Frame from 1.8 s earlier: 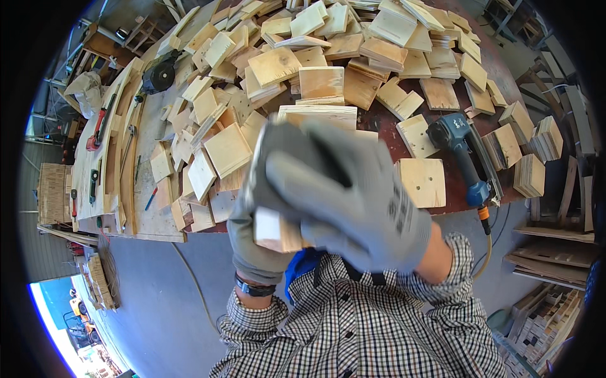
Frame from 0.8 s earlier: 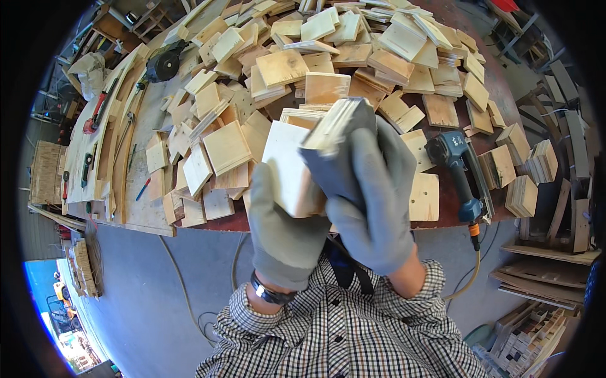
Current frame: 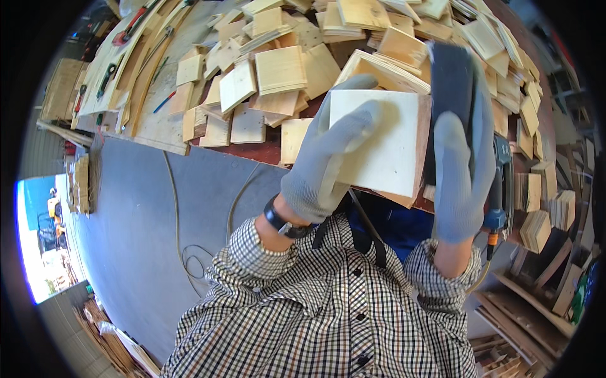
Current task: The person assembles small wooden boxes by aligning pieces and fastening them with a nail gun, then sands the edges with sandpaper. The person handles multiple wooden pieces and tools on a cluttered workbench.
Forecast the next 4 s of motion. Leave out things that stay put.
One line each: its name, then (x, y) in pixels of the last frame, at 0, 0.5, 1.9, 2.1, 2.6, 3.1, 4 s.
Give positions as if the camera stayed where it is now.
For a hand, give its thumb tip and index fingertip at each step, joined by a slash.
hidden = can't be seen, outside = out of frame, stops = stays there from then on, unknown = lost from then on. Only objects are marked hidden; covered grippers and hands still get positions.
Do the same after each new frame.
dark sandpaper-wrapped sanding block: (451, 104) (397, 126) (382, 114) (394, 71) (422, 119) (431, 133) (385, 191)
layered plywood block with white face: (379, 144) (329, 122) (295, 141) (314, 141) (355, 155) (354, 152) (303, 109)
left hand: (374, 117)/(369, 80) (320, 114)/(317, 78) (232, 127)/(275, 86) (267, 132)/(287, 86) (355, 196)/(312, 94) (352, 193)/(292, 97) (249, 92)/(292, 78)
right hand: (446, 133)/(464, 78) (387, 157)/(426, 93) (372, 155)/(407, 93) (388, 111)/(418, 58) (426, 162)/(439, 103) (423, 183)/(443, 121) (390, 230)/(409, 168)

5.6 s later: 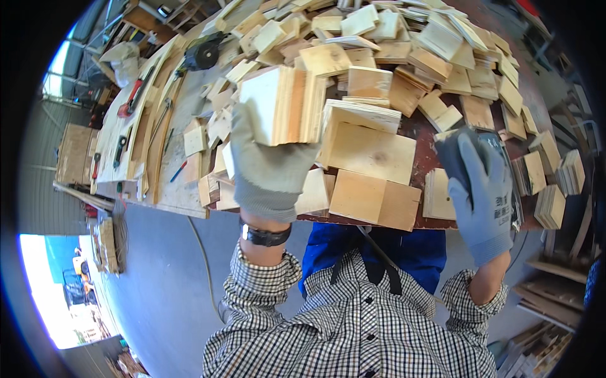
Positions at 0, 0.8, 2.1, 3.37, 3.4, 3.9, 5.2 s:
dark sandpaper-wrapped sanding block: (456, 161) (439, 166) (445, 174) stops
layered plywood block with white face: (282, 106) (323, 98) (351, 191) (375, 138) (375, 139) (433, 116) (537, 180)
layered plywood block with tan face: (528, 174) (528, 174) (532, 172) (480, 258) (477, 260) (420, 268) (471, 219)
left hand: (260, 113)/(282, 91) (329, 118)/(285, 69) (328, 178)/(319, 147) (370, 146)/(348, 108) (371, 145)/(349, 106) (393, 84)/(386, 53) (481, 299)/(467, 127)
right hand: (460, 181)/(469, 140) (434, 198)/(450, 154) (521, 169)/(545, 152) (528, 295)/(518, 231) (523, 292)/(512, 227) (415, 314)/(473, 217) (454, 291)/(507, 193)

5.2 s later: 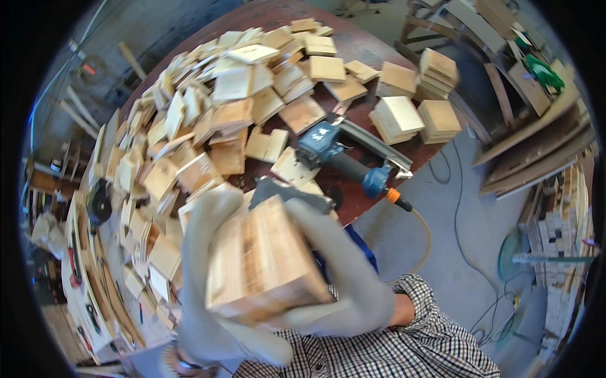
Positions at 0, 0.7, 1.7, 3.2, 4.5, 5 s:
dark sandpaper-wrapped sanding block: (289, 196) (287, 194) (221, 273) (263, 235) (272, 239) (251, 256)
layered plywood block with tan face: (265, 262) (233, 278) (211, 262) (238, 265) (239, 285) (224, 266)
left hand: (286, 328)/(225, 193) (199, 293)/(221, 261) (227, 294)/(199, 280) (229, 315)/(234, 262) (225, 315)/(187, 262) (210, 287)/(221, 251)
right hand: (292, 319)/(305, 204) (303, 214)/(291, 172) (242, 298)/(233, 235) (278, 261)/(274, 205) (288, 257)/(281, 216) (277, 295)/(252, 232)

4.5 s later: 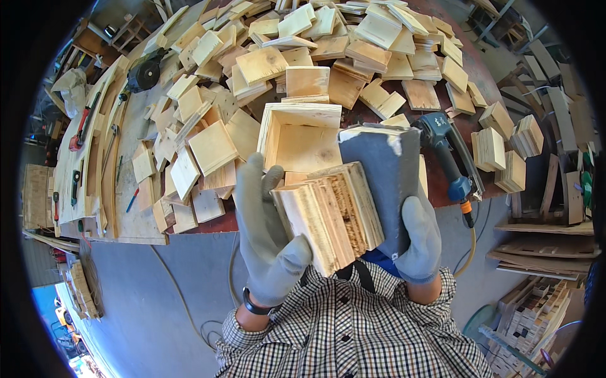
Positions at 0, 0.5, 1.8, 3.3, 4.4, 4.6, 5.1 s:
dark sandpaper-wrapped sanding block: (383, 184) (368, 189) (307, 138) (294, 171) (326, 211) (317, 208) (314, 172)
layered plywood block with tan face: (328, 217) (297, 190) (302, 207) (307, 236) (269, 226) (271, 222) (268, 182)
left hand: (304, 250)/(251, 165) (275, 206)/(292, 172) (247, 199)/(281, 178) (325, 265)/(291, 188) (292, 276)/(230, 184) (271, 270)/(225, 180) (228, 207)/(265, 166)
right hand: (401, 210)/(387, 167) (365, 246)/(378, 165) (319, 200)/(319, 132) (316, 230)/(310, 153) (348, 272)/(334, 191) (337, 258)/(318, 185) (327, 221)/(353, 142)

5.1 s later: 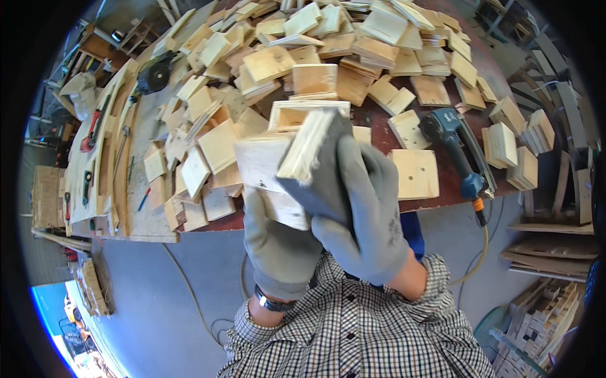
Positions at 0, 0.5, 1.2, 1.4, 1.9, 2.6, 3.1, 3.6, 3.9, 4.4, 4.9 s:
dark sandpaper-wrapped sanding block: (319, 168) (340, 211) (355, 145) (312, 209) (326, 148) (336, 201) (334, 232) (509, 190) (468, 196) (458, 199) (466, 201)
layered plywood block with tan face: (275, 180) (262, 153) (292, 192) (289, 172) (276, 193) (271, 191) (217, 179) (311, 183) (315, 176) (301, 172) (309, 140)
left hand: (235, 204)/(273, 163) (230, 182)/(277, 157) (256, 222)/(308, 181) (263, 231)/(300, 186) (238, 230)/(292, 185) (234, 231)/(289, 183) (217, 232)/(237, 170) (299, 201)/(274, 183) (303, 198)/(279, 164) (294, 193)/(260, 151) (272, 157)/(292, 122)
right hand: (333, 218)/(357, 138) (350, 252)/(360, 184) (350, 202)/(375, 132) (307, 251)/(304, 208) (327, 206)/(347, 137) (327, 240)/(337, 187) (336, 267)/(337, 220) (507, 201)/(522, 171) (470, 209)/(483, 177) (457, 214)/(468, 182) (470, 224)/(474, 185)

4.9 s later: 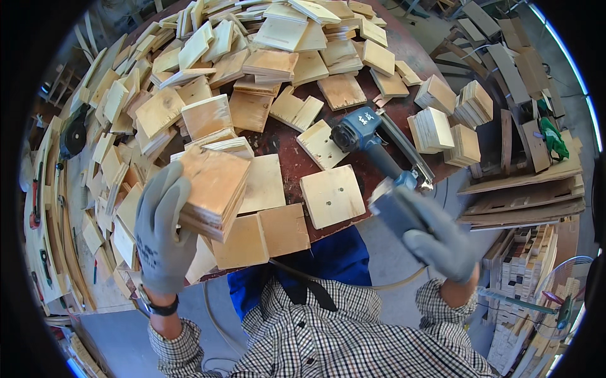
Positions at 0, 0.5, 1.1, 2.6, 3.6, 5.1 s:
dark sandpaper-wrapped sanding block: (400, 213) (375, 197) (374, 206) (367, 198) stops
layered plywood block with tan face: (212, 191) (228, 179) (216, 183) (211, 187) (211, 187) (226, 186)
blue pneumatic nail gun: (379, 146) (379, 146) (379, 146) (377, 135) (384, 89) (251, 120)
pale plywood block with two holes: (332, 197) (332, 197) (332, 197) (336, 194) (314, 147) hidden
left hand: (184, 215)/(186, 181) (205, 203)/(212, 176) (200, 221)/(207, 189) (331, 221)/(325, 163) (288, 213)/(260, 189) (245, 215)/(215, 198)
right hand: (411, 233)/(409, 187) (366, 219)/(385, 187) (369, 232)/(387, 194) (365, 148)/(381, 127) (397, 136)/(385, 115) (275, 167)/(241, 136)

